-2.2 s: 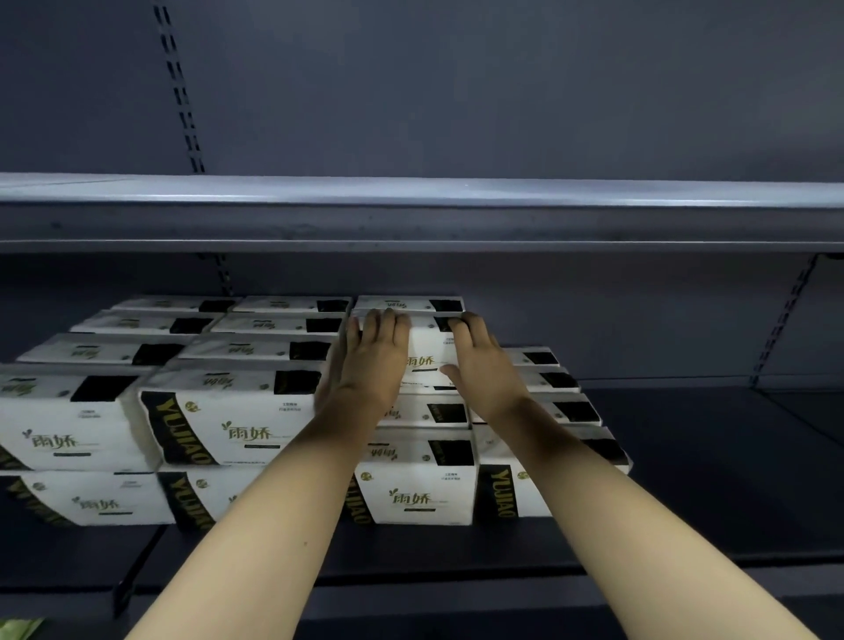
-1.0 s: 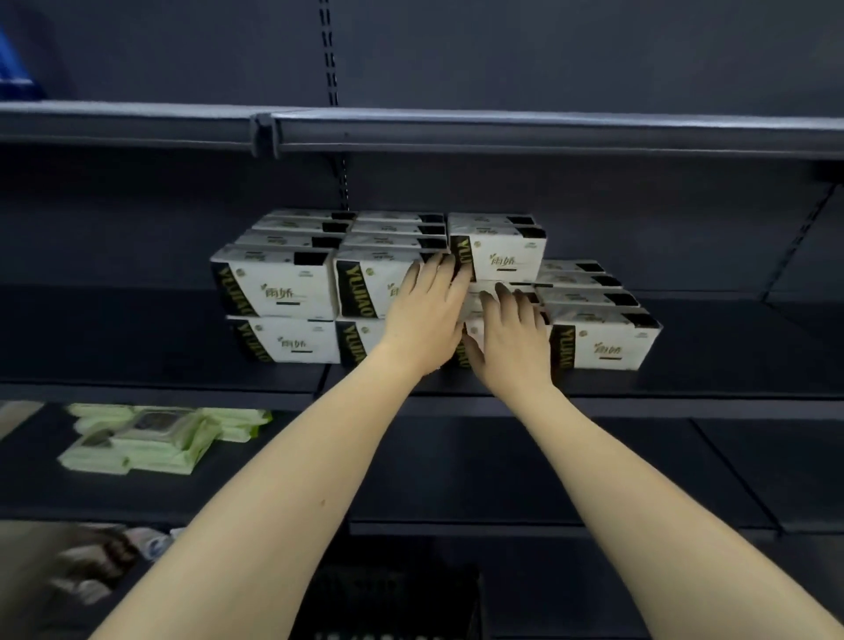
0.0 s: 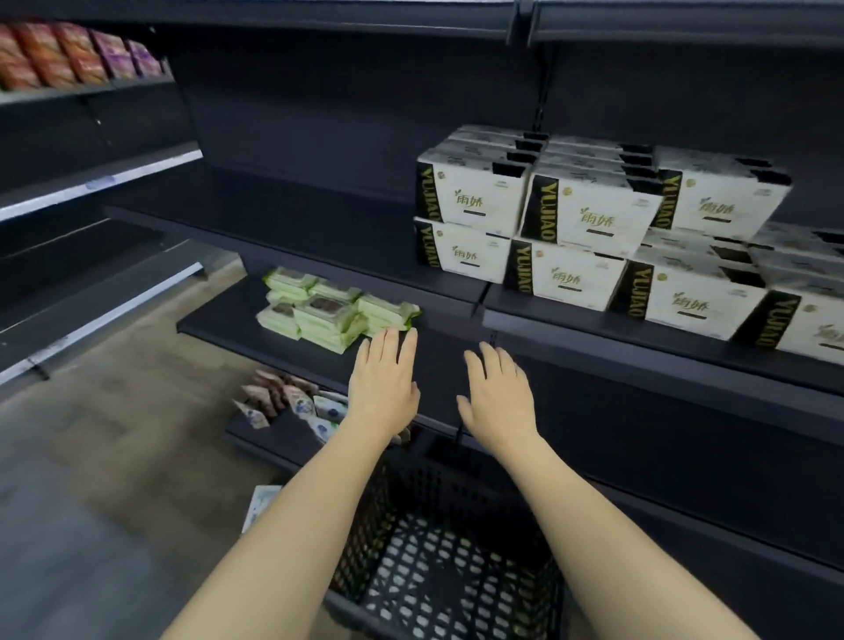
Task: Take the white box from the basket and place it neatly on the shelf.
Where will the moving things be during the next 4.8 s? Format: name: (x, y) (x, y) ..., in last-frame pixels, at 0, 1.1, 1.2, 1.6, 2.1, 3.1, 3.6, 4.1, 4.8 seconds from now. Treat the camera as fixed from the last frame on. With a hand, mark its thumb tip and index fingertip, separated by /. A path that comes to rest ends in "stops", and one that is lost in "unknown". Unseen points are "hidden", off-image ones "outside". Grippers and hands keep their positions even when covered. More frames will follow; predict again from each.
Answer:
white tissue box with black and gold trim: (261, 507) (261, 507) (261, 507) (261, 507) (261, 507) (259, 504) (232, 458) (196, 354) (224, 274)
left hand: (416, 373)/(410, 318) (216, 393)/(219, 356) (213, 390)/(217, 356) (213, 447)/(212, 420) (255, 490)/(248, 471) (275, 509)/(265, 480) (242, 474)/(247, 436) (208, 379)/(223, 329) (240, 306)/(260, 248)
right hand: (464, 418)/(475, 367) (270, 430)/(290, 395) (262, 439)/(284, 405) (243, 498)/(267, 468) (278, 480)/(288, 461) (299, 492)/(303, 471) (264, 475)/(271, 450) (227, 395)/(248, 361) (279, 338)/(304, 293)

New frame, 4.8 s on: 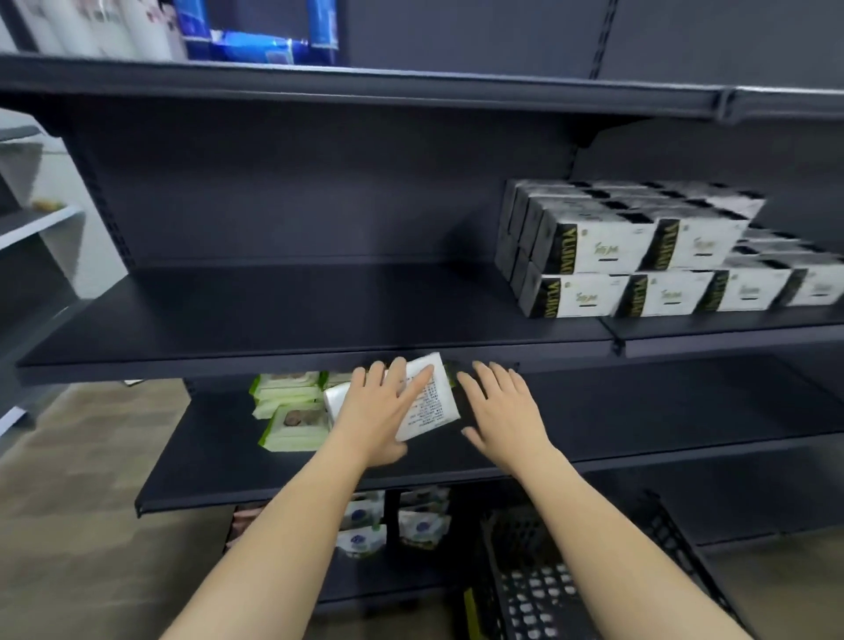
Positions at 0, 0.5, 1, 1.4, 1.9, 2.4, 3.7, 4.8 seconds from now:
white tissue box with black and gold trim: (393, 401) (508, 359) (649, 326) (670, 310) (766, 311) outside (809, 226) (821, 225)
left hand: (410, 432)/(430, 353) (506, 388)/(545, 315) (625, 357)/(678, 290) (641, 357)/(694, 284) (733, 369)/(757, 296) (797, 325)/(842, 249) (822, 243)/(817, 194) (808, 242)/(791, 202)
right hand: (469, 450)/(473, 387) (564, 390)/(576, 317) (689, 389)/(692, 316) (716, 377)/(724, 305) (803, 357)/(796, 296) outside (817, 253)/(815, 218) (824, 247)/(815, 211)

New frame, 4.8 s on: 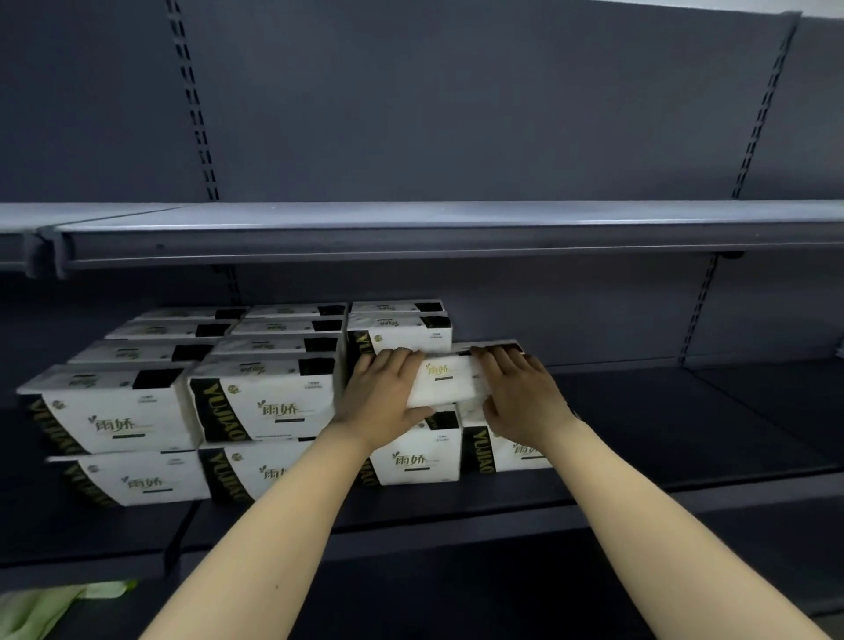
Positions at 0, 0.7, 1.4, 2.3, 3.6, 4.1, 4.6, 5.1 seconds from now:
white tissue box with black and gold trim: (435, 379) (425, 392) (428, 402) (447, 416) (409, 369) (402, 363) stops
left hand: (441, 397)/(427, 341) (431, 426)/(404, 344) (386, 424)/(419, 351) (410, 432)/(411, 368) (359, 405)/(382, 367) (359, 413)/(375, 372) (372, 361)/(380, 327) (353, 414)/(353, 333)
right hand: (489, 399)/(477, 348) (441, 424)/(442, 348) (471, 400)/(476, 360) (414, 436)/(446, 365) (442, 391)/(437, 347) (436, 389)/(428, 344) (436, 393)/(433, 347) (422, 465)/(412, 400)

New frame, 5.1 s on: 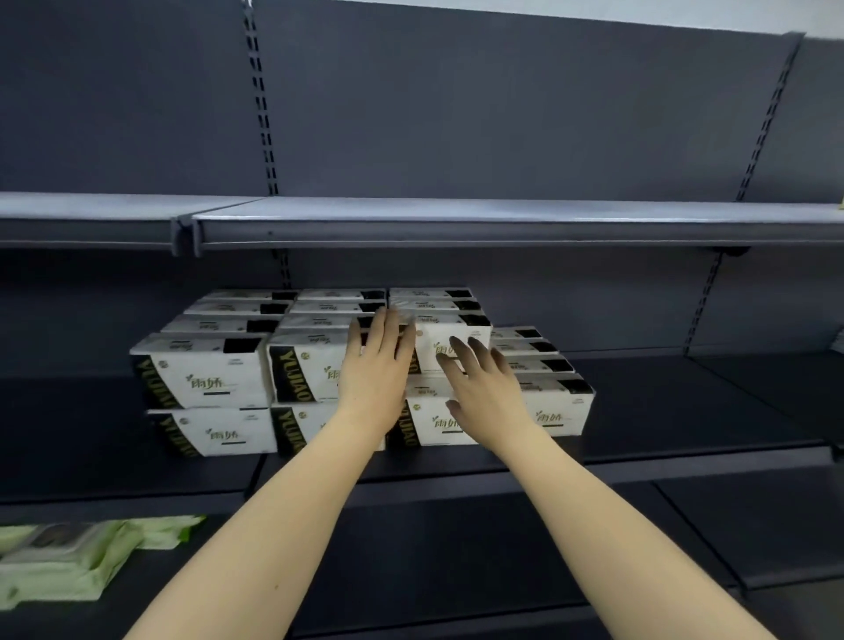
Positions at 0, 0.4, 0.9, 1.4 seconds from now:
left hand: (407, 378)/(410, 310) (357, 426)/(353, 353) (326, 443)/(345, 353) (332, 442)/(343, 351)
right hand: (461, 425)/(453, 370) (444, 469)/(412, 385) (453, 463)/(408, 382) (426, 432)/(403, 375)

